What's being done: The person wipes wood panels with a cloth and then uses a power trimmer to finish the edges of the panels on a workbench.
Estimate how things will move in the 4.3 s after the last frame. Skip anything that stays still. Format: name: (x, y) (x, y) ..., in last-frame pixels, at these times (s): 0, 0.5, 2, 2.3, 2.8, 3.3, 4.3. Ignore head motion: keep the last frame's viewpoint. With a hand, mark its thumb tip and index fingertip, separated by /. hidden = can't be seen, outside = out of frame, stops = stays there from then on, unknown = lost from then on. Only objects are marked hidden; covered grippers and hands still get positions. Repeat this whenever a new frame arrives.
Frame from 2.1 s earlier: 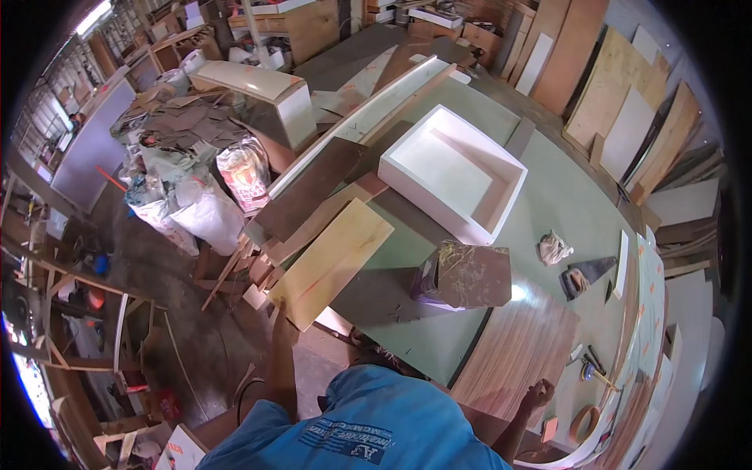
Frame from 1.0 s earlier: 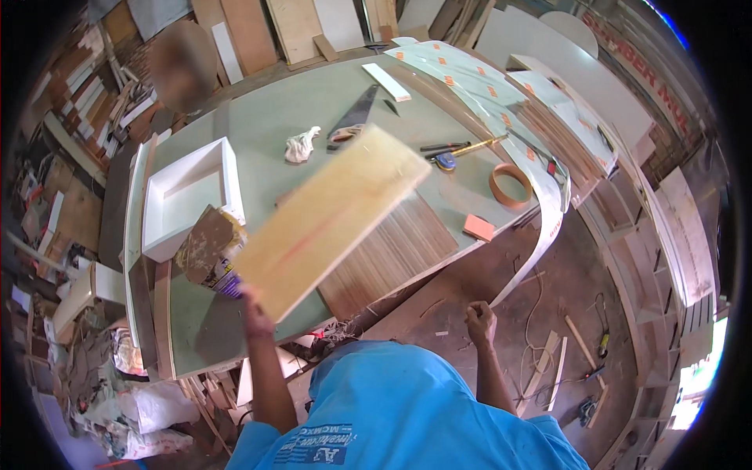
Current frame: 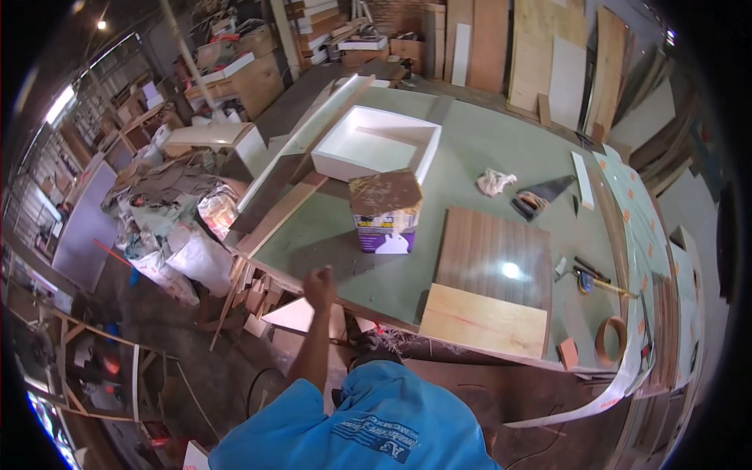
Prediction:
narrow brown wood-grain laminate sheet: (269, 193) (270, 194) (515, 311) (506, 319) (497, 319) (493, 319) (486, 321)
left hand: (329, 267)/(323, 274) (277, 236)/(262, 221) (439, 265)/(438, 265) (433, 287)/(424, 272) (427, 303)/(417, 276) (427, 301)/(424, 292) (426, 304)/(423, 295)
right hand: (471, 433)/(472, 432) (461, 414)/(462, 414) (572, 345)/(570, 343) (551, 353)/(549, 349) (543, 351)/(542, 350) stops

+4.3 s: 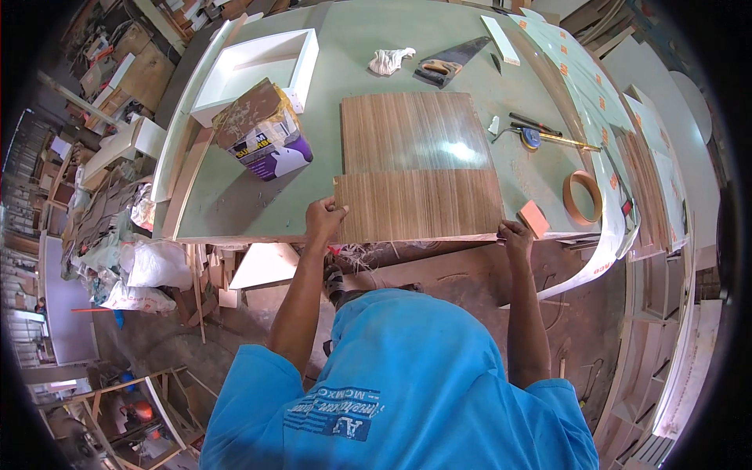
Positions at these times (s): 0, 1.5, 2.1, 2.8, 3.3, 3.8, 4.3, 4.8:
left hand: (346, 209)/(341, 201) (346, 211)/(341, 205) (386, 191)/(374, 169) (389, 189)/(377, 170) (368, 194)/(355, 174) (333, 174)/(331, 166) (396, 96)/(384, 85) (387, 71)/(368, 47)
right hand: (502, 223)/(500, 221) (501, 229)/(498, 226) (442, 214)/(445, 197) (518, 204)/(534, 190) (521, 220)/(532, 209) (456, 206)/(465, 192) (440, 361)/(449, 361) (416, 389)/(413, 389)

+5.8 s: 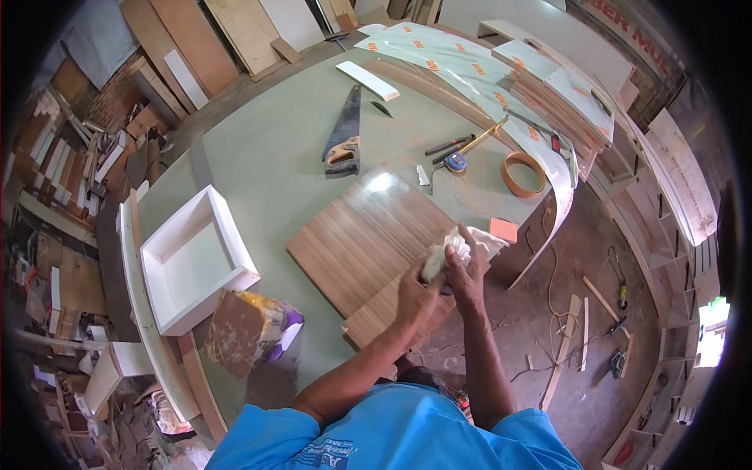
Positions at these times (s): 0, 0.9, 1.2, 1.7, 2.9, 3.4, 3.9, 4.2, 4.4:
narrow brown wood-grain laminate sheet: (382, 315) (382, 315) (382, 315) (415, 293) (386, 289) (397, 290) (396, 287) (409, 288) (412, 283)
white cloth rag: (452, 249) (435, 332) (414, 309) (407, 316) (418, 230) (419, 258) (423, 255) (439, 256) (462, 212)
left hand: (443, 268)/(439, 258) (405, 322)/(429, 327) (397, 307)/(392, 300) (375, 306)/(368, 307) (378, 309)/(370, 318) (383, 308)/(374, 316) stops
right hand: (451, 247)/(458, 232) (417, 338)/(427, 325) (411, 319)/(427, 306) (381, 314)/(394, 310) (412, 230)/(419, 225) (408, 257)/(416, 248) (409, 262)/(418, 252) (424, 262)/(433, 253) (450, 215)/(458, 214)

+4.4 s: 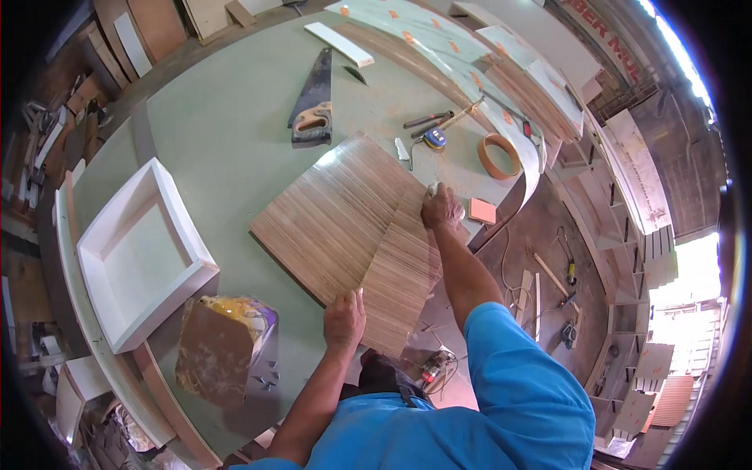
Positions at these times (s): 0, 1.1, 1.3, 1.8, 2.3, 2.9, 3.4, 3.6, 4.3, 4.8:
narrow brown wood-grain laminate sheet: (403, 270) (422, 249) (394, 272) (372, 246) (391, 253) (386, 254) (388, 249) (402, 246) (431, 277) (445, 334)
white cloth rag: (435, 190) (460, 174) (416, 203) (355, 284) (401, 218) (381, 216) (403, 164) (443, 163) (445, 295) (454, 254)
left hand: (358, 291)/(350, 301) (354, 281)/(347, 292) (355, 285)/(350, 286) (353, 287)/(349, 292) (355, 285)/(345, 295) (355, 281)/(348, 292) (359, 285)/(351, 298) (355, 281)/(347, 293) (377, 298)/(361, 305) (354, 316)/(312, 296)
right hand: (424, 194)/(432, 193) (468, 157)/(466, 159) (420, 193)/(425, 185) (371, 280)/(375, 266) (383, 226)/(394, 215) (372, 224)/(382, 217) (405, 167)/(412, 167) (435, 158)/(445, 166) (428, 288)/(429, 287) (456, 271)/(434, 248)

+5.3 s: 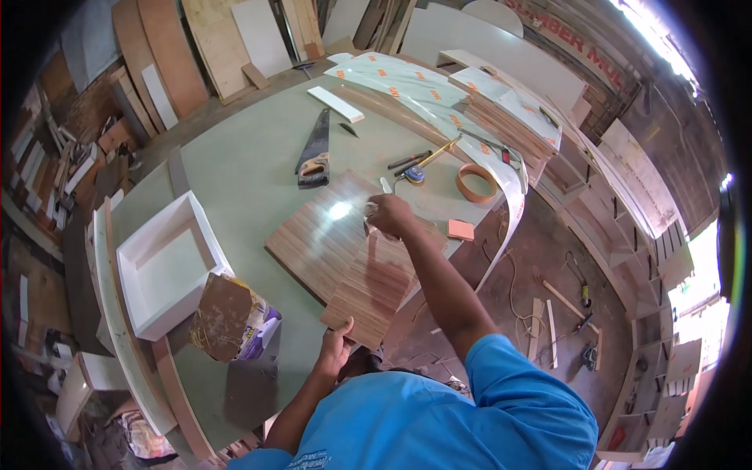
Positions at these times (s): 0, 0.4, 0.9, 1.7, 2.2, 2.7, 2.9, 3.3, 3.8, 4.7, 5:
narrow brown wood-grain laminate sheet: (382, 280) (384, 275) (379, 278) (370, 265) (370, 265) (381, 265) (375, 255) (363, 257) (372, 257) (385, 256) (381, 254)
white cloth rag: (374, 215) (409, 193) (405, 246) (382, 285) (371, 301) (361, 288) (355, 281) (374, 207) (376, 235) (415, 213) (403, 237)
left hand: (352, 318)/(351, 312) (358, 317)/(359, 316) (344, 295)/(354, 303) (356, 284)/(357, 281) (368, 303)/(370, 292) (356, 300)/(348, 298) (356, 298)/(350, 300) (355, 302)/(348, 308) (357, 301)/(351, 307) (360, 297)/(353, 302) (354, 299)/(347, 304)
right hand: (379, 220)/(378, 213) (419, 173)/(417, 172) (408, 230)/(405, 224) (400, 269)/(391, 268) (366, 293)/(365, 284) (365, 286)/(378, 278) (364, 287)/(370, 278) (383, 219)/(388, 211) (384, 246)/(389, 238) (415, 227)/(422, 222) (410, 249)/(415, 242)

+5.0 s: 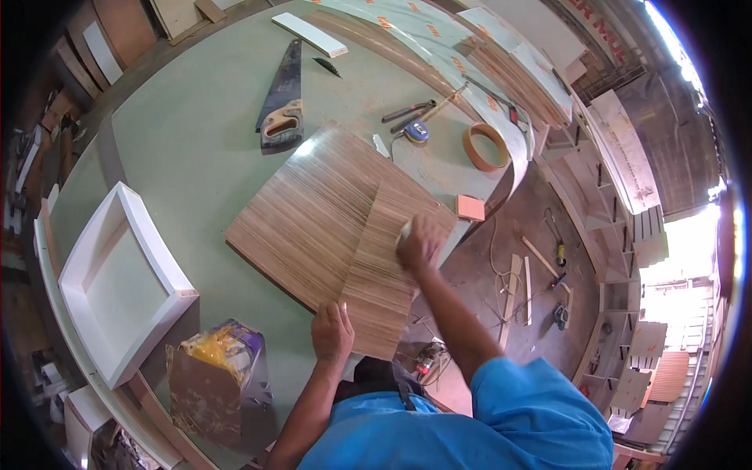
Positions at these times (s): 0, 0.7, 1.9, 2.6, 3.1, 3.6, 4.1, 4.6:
narrow brown wood-grain laminate sheet: (389, 270) (393, 265) (388, 268) (392, 258) (390, 265) (399, 267) (405, 265) (405, 265)
white cloth rag: (408, 230) (411, 197) (380, 193) (455, 137) (460, 144) (460, 144) (460, 144) hidden
left hand: (345, 305)/(336, 312) (350, 305)/(342, 311) (347, 308)/(340, 315) (336, 300)/(326, 307) (348, 284)/(329, 295) (385, 286)/(372, 270) (373, 382)/(360, 375) (383, 408)/(366, 384)
right hand: (408, 233)/(414, 225) (405, 205)/(413, 195) (376, 199)/(382, 191) (448, 137)/(473, 126) (440, 389)/(446, 385) (402, 439)/(399, 444) (438, 420)/(436, 418) (433, 391)/(430, 391)

